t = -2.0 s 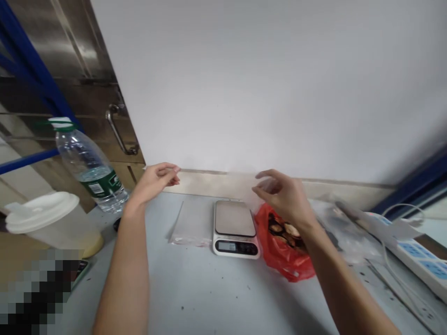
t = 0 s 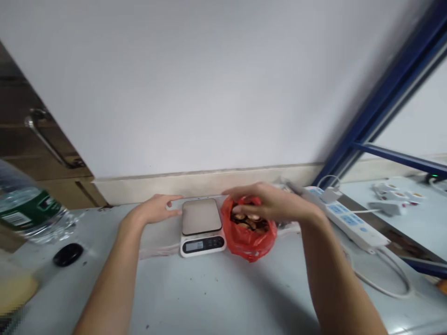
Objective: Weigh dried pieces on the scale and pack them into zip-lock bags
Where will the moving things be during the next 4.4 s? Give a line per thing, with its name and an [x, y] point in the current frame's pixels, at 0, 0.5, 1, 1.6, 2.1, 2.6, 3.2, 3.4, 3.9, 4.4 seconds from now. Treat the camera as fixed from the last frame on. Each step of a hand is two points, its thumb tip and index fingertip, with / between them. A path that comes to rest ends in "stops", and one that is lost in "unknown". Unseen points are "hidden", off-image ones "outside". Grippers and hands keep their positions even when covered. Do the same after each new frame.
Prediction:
clear zip-lock bag: hidden [301, 200] [290, 186] [231, 203] [221, 201] [233, 197] [253, 189] [255, 189] [266, 182] [265, 179]
left hand: [183, 212]/[183, 199] [251, 221]/[252, 215] [235, 179]/[224, 170] [229, 203]/[223, 209] [208, 202]/[209, 209] [220, 185]/[219, 189] [230, 184]/[222, 176] [235, 185]/[236, 176] [239, 189]/[235, 163] [238, 197]/[236, 176]
right hand: [234, 210]/[219, 199] [309, 192]/[302, 186] [265, 163]/[260, 165] [223, 205]/[229, 205] [231, 200]/[237, 203] [234, 206]/[216, 186] [265, 202]/[272, 205] [260, 198]/[256, 186] [270, 187]/[272, 191] [268, 187]/[272, 191]

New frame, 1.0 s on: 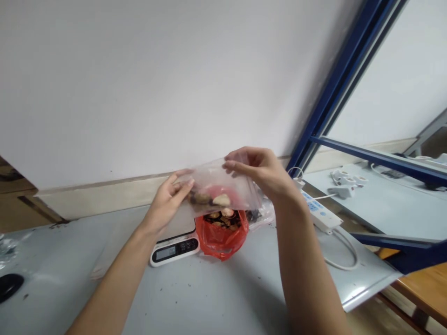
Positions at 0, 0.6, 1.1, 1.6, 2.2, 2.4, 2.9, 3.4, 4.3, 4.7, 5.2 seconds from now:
clear zip-lock bag: [222, 188] [154, 213] [150, 211] [174, 203] [197, 193] [207, 191] [209, 184] [217, 180] [72, 224] [44, 222] [63, 263]
left hand: [198, 181]/[191, 171] [194, 206]/[191, 212] [174, 208]/[175, 214] [185, 187]/[186, 192] [196, 186]/[191, 178] [202, 186]/[205, 177] [204, 190]/[199, 163] [206, 198]/[204, 176] [159, 178]/[162, 181] [89, 198]/[95, 198] [102, 234]/[117, 226]
right hand: [224, 162]/[223, 164] [188, 208]/[196, 208] [200, 202]/[205, 205] [204, 208]/[185, 189] [234, 200]/[240, 202] [230, 196]/[227, 185] [237, 185]/[239, 189] [234, 185]/[239, 189] [190, 201]/[193, 205] [157, 196]/[154, 195] [127, 271]/[127, 273]

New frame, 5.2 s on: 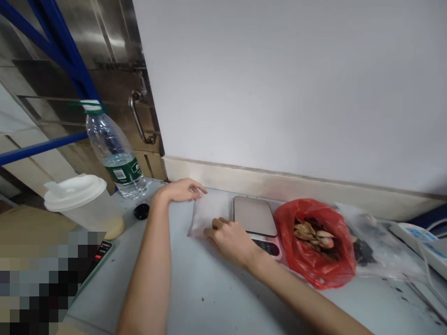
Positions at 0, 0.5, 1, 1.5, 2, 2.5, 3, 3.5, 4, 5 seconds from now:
clear zip-lock bag: hidden hidden hidden [390, 229] [367, 211] [310, 196] [313, 206] [311, 207] [316, 204] [357, 199]
left hand: [202, 198]/[205, 196] [219, 217]/[223, 201] [246, 203]/[247, 193] [327, 222]/[326, 223] [329, 191]/[315, 195] [273, 176]/[265, 160] [310, 216]/[304, 224] [297, 214]/[296, 224] [312, 202]/[307, 210] [348, 192]/[345, 186]
right hand: [212, 236]/[208, 237] [217, 260]/[204, 251] [354, 206]/[339, 199] [382, 221]/[376, 217] [360, 194]/[343, 194] [324, 209]/[328, 215] [308, 213]/[310, 216] [308, 214]/[310, 219] [305, 210]/[292, 205] [340, 207]/[338, 207]

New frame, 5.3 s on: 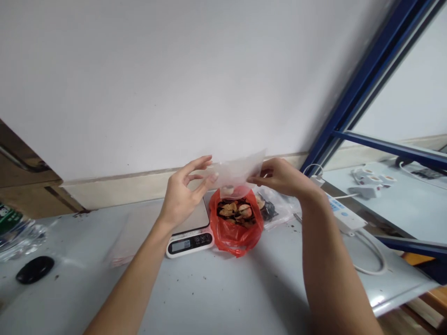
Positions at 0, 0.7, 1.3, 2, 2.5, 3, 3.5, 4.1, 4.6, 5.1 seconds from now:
clear zip-lock bag: [236, 173] [212, 186] [122, 218] [139, 240] [133, 239] stops
clear zip-lock bag: hidden hidden hidden hidden hidden [278, 196] [283, 194] [231, 189] [192, 201] [188, 208]
left hand: [219, 174]/[213, 158] [204, 173]/[205, 173] [116, 200]/[115, 204] [154, 233]/[161, 213] [161, 230]/[166, 201] [241, 224]/[242, 220] [240, 227]/[242, 226] [213, 177]/[209, 167] [180, 175]/[177, 182] [179, 177]/[176, 172]
right hand: [247, 180]/[250, 185] [224, 184]/[226, 188] [149, 216]/[134, 218] [149, 264]/[137, 263] [200, 210]/[190, 207] [284, 193]/[283, 188] [289, 188]/[290, 188] [236, 187]/[229, 175] [207, 202]/[213, 207] [202, 207]/[219, 206]

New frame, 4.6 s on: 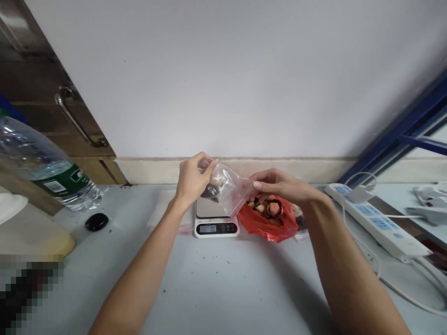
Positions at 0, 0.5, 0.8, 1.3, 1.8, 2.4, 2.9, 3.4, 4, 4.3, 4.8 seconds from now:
clear zip-lock bag: [227, 188] [221, 194] [235, 196] [236, 184] [257, 173] [281, 172] [277, 155] [195, 170] [165, 213] [165, 216] [173, 212]
left hand: [217, 162]/[213, 168] [215, 164]/[212, 159] [247, 190]/[246, 199] [227, 176]/[225, 181] [235, 163]/[229, 153] [273, 156]/[267, 158] [262, 144]/[250, 142] [167, 180]/[167, 187] [170, 205]/[177, 202] [180, 216]/[184, 198] [186, 215]/[192, 194]
right hand: [246, 190]/[246, 197] [237, 195]/[252, 197] [237, 188]/[250, 193] [254, 181]/[254, 178] [258, 190]/[252, 150] [309, 189]/[300, 186] [274, 182]/[270, 182] [211, 172]/[206, 169] [177, 232]/[165, 235] [178, 237]/[169, 234] [249, 188]/[240, 184]

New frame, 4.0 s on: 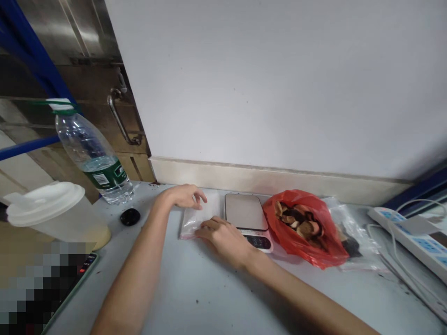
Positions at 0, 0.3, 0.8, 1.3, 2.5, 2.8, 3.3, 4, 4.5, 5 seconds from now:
clear zip-lock bag: [200, 216] [200, 218] [218, 217] stops
clear zip-lock bag: hidden hidden hidden [348, 224] [284, 189] [281, 201] [282, 201] [289, 182] [305, 193] [323, 178]
left hand: [202, 208]/[206, 205] [209, 220]/[210, 201] [217, 220]/[220, 199] [269, 213]/[270, 211] [266, 169]/[252, 158] [300, 206]/[290, 209] [280, 203]/[280, 210] [272, 165]/[263, 157] [308, 173]/[289, 170] [322, 162]/[310, 161]
right hand: [206, 237]/[194, 238] [208, 241]/[197, 237] [298, 201]/[282, 196] [350, 226]/[359, 220] [312, 197]/[313, 203] [292, 197]/[294, 204] [295, 202]/[302, 208] [304, 204]/[296, 160] [344, 214]/[343, 219] [318, 203]/[317, 198]

